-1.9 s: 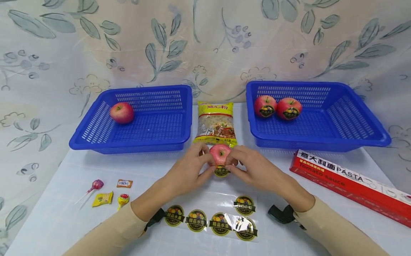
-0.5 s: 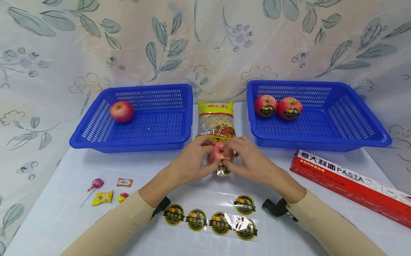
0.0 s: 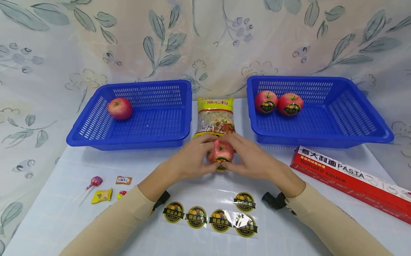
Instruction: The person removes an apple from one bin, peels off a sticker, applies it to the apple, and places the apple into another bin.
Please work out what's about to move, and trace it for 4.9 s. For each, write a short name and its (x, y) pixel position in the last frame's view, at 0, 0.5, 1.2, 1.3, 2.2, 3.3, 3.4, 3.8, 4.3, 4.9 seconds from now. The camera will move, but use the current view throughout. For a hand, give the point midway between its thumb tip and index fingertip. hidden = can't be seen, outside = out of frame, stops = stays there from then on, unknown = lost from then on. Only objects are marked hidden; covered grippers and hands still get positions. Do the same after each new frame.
red apple: (221, 152) (220, 152) (221, 151) (222, 151) (242, 162) (324, 96) (325, 97) (320, 106) (317, 109) (317, 109)
round black and gold sticker: (222, 165) (221, 162) (222, 159) (222, 158) (245, 170) (328, 100) (328, 101) (322, 109) (317, 114) (317, 114)
left hand: (214, 163) (212, 163) (214, 161) (217, 161) (223, 146) (260, 133) (260, 133) (258, 133) (249, 133) (156, 96)
right hand: (221, 154) (219, 154) (224, 152) (224, 152) (244, 161) (325, 94) (326, 95) (323, 104) (324, 100) (265, 115)

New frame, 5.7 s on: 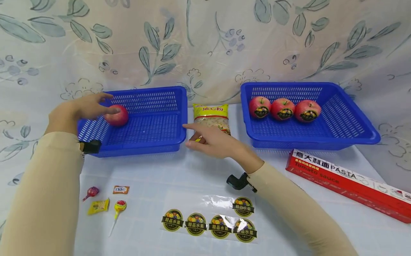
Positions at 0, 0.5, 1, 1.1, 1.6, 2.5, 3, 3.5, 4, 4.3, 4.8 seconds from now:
red apple: (117, 115) (118, 116) (120, 117) (120, 113) (141, 106) (213, 152) (217, 160) stops
left hand: (116, 104) (116, 112) (120, 111) (121, 107) (145, 102) (213, 153) (215, 158) (204, 182) (225, 204) (225, 206) (218, 201)
right hand: (186, 135) (182, 134) (182, 134) (182, 133) (186, 129) (224, 150) (226, 158) (237, 164) (242, 177) (242, 188) (240, 193)

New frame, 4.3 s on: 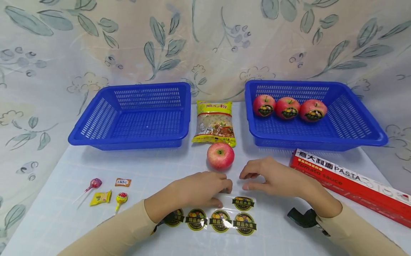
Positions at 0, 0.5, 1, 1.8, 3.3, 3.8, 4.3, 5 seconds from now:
red apple: (220, 156) (220, 156) (220, 156) (219, 155) (220, 155) (220, 155) (220, 156) (248, 158)
round black and gold sticker: (243, 202) (237, 198) (222, 175) (221, 169) (220, 166) (221, 164) (221, 165) (251, 171)
left hand: (225, 202) (219, 198) (216, 177) (214, 169) (211, 168) (211, 169) (211, 169) (223, 150)
right hand: (242, 186) (241, 191) (229, 172) (229, 165) (223, 155) (224, 156) (223, 158) (254, 160)

